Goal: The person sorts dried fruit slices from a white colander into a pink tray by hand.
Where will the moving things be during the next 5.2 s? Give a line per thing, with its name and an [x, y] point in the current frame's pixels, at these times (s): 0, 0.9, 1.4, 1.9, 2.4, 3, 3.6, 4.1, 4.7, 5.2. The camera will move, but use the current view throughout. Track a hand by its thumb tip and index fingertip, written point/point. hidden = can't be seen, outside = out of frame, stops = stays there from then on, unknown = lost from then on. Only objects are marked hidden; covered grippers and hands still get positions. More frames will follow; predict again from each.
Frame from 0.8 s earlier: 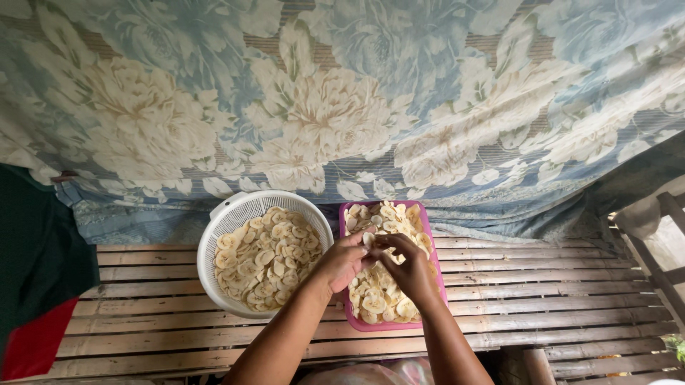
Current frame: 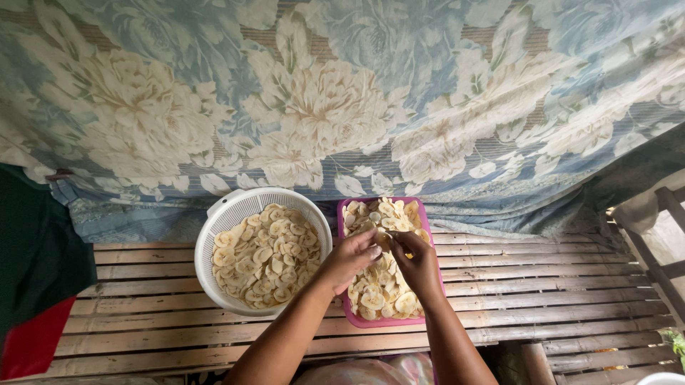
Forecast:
handful of banana slices: hidden hidden hidden hidden hidden [232, 254] [237, 258] [293, 231] [332, 238] [330, 236]
left hand: [374, 251]/[376, 232] [372, 248]/[375, 244] [327, 231]/[338, 220] [267, 267]/[262, 244] [254, 269]/[262, 233] [237, 295]/[249, 262] [246, 269]/[245, 251] [296, 232]/[308, 231] [332, 242]/[336, 232] [337, 245]/[336, 231]
right hand: [391, 244]/[391, 238] [382, 252]/[382, 242] [411, 252]/[407, 244] [398, 251]/[396, 244] [400, 255]/[397, 248] [390, 259]/[387, 253] [374, 263]/[370, 257] [310, 250]/[306, 235] [350, 235]/[347, 233] [345, 241]/[345, 231]

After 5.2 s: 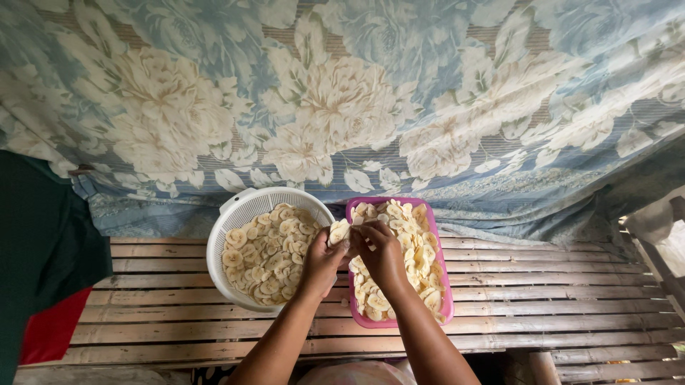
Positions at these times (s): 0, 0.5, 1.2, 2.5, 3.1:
handful of banana slices: [340, 232] [323, 226] [336, 229] [354, 234] [358, 240]
left hand: [346, 241]/[346, 227] [324, 231]/[322, 221] [342, 239]/[342, 228] [360, 246]/[359, 231] [363, 252]/[363, 236]
right hand: [355, 237]/[355, 227] [351, 245]/[349, 239] [350, 247]/[351, 231] [363, 256]/[365, 242] [375, 258]/[374, 243]

